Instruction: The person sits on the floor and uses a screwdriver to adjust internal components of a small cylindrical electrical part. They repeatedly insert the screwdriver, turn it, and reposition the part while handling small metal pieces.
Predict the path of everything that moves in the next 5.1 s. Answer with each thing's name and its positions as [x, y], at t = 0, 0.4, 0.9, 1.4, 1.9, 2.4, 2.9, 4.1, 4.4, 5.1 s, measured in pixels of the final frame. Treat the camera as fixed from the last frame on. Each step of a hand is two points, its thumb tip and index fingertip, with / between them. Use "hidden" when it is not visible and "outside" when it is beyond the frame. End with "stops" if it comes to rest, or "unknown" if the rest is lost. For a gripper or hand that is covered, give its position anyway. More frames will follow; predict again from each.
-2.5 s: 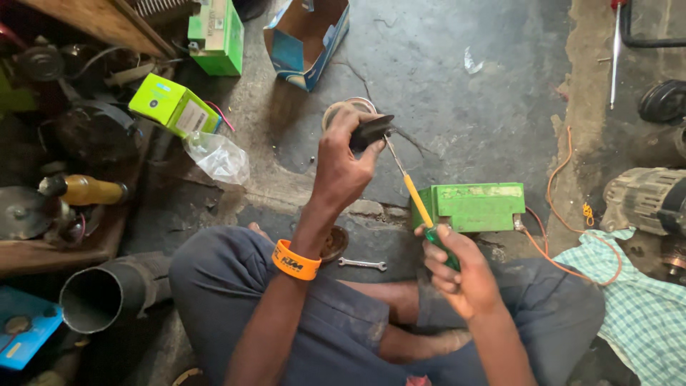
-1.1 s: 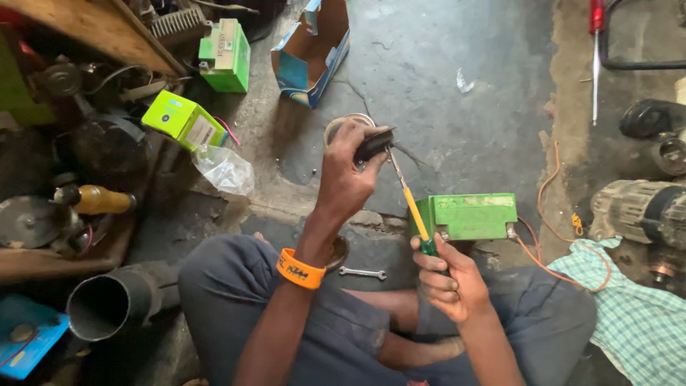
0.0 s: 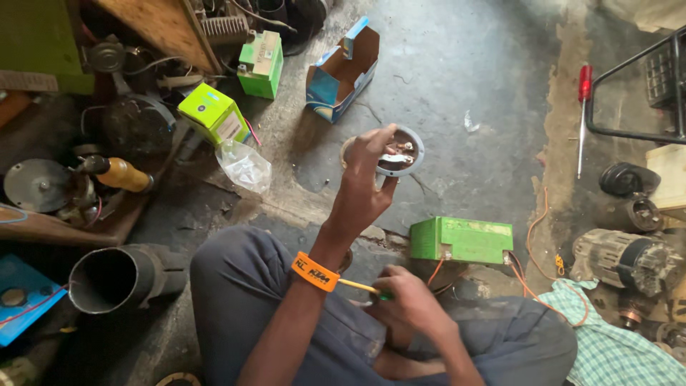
round black horn housing: [398, 151] [409, 160] [420, 161] [423, 166] [453, 209] [464, 208] [451, 214] stops
yellow screwdriver with green handle: [359, 286] [504, 232] [533, 179] [517, 179] [509, 185] [558, 232] [540, 247] [543, 239] [540, 235] [537, 227]
small silver wrench: [444, 258] [478, 253] [498, 201] [491, 198] [496, 213] [524, 221] [507, 222] [499, 221] stops
left hand: [395, 177]/[393, 129] [407, 182]/[396, 127] [415, 183]/[416, 130] [412, 193]/[427, 140] [433, 216]/[459, 161] [450, 227]/[464, 177] [450, 224]/[456, 191] [443, 234]/[451, 197] [439, 236]/[452, 195] [437, 230]/[449, 193]
right hand: [378, 307]/[378, 292] [479, 258]/[474, 248] [500, 206]/[497, 201] [498, 199]/[488, 200] [466, 223]/[470, 210] [483, 223]/[501, 215] [470, 231]/[489, 219] [470, 242]/[488, 226] [471, 237]/[489, 221] [471, 236]/[489, 226]

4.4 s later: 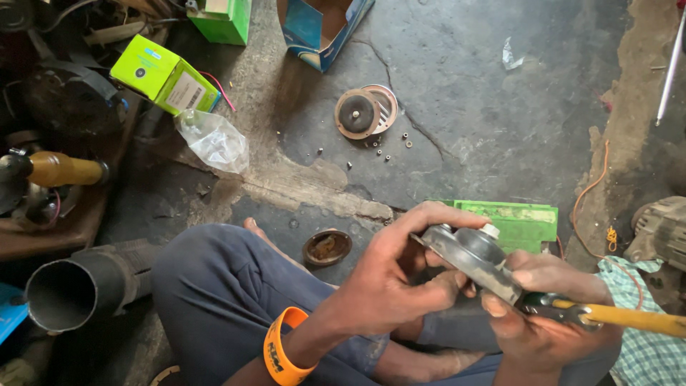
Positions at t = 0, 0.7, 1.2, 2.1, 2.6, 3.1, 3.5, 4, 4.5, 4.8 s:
round black horn housing: [469, 261] [467, 252] [466, 251] [462, 250] [463, 254] [466, 255] [466, 255] [467, 261] [457, 246] [434, 237]
yellow screwdriver with green handle: [622, 317] [614, 288] [610, 282] [606, 275] [604, 290] [605, 285] [615, 281] [617, 282] [600, 271] [557, 252]
small silver wrench: [557, 313] [551, 296] [543, 292] [543, 288] [544, 299] [549, 297] [556, 292] [557, 294] [551, 286] [518, 274]
left hand: [453, 286]/[478, 227] [450, 277]/[474, 218] [451, 269]/[471, 216] [447, 271]/[466, 217] [448, 275]/[467, 220] [452, 275]/[467, 223] [449, 271]/[465, 223] [448, 272]/[464, 223] [449, 254]/[462, 217] [439, 235]/[440, 213]
right hand: [501, 300]/[533, 266] [502, 288]/[531, 263] [494, 284]/[529, 256] [495, 280]/[525, 255] [494, 291]/[520, 265] [500, 291]/[522, 259] [516, 298]/[531, 255] [515, 298]/[529, 261] [511, 285]/[520, 252] [482, 271]/[489, 247]

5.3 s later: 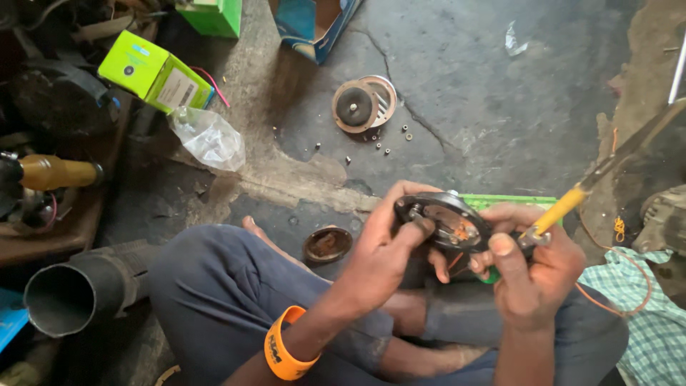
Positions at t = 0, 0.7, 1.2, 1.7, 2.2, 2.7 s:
round black horn housing: [443, 222] [458, 218] [456, 219] [457, 220] [455, 220] [457, 228]
yellow screwdriver with green handle: [558, 210] [551, 168] [533, 172] [534, 175] [533, 176] [551, 180]
small silver wrench: [530, 240] [526, 203] [513, 199] [513, 200] [512, 201] [528, 212]
left hand: [426, 225]/[440, 203] [434, 219]/[456, 212] [429, 214]/[448, 220] [430, 213]/[448, 219] [428, 215]/[447, 213] [432, 226]/[446, 206]
right hand: [499, 234]/[496, 214] [508, 194]/[495, 205] [497, 196]/[486, 216] [498, 198]/[486, 214] [498, 199]/[487, 213] [508, 205]/[496, 216]

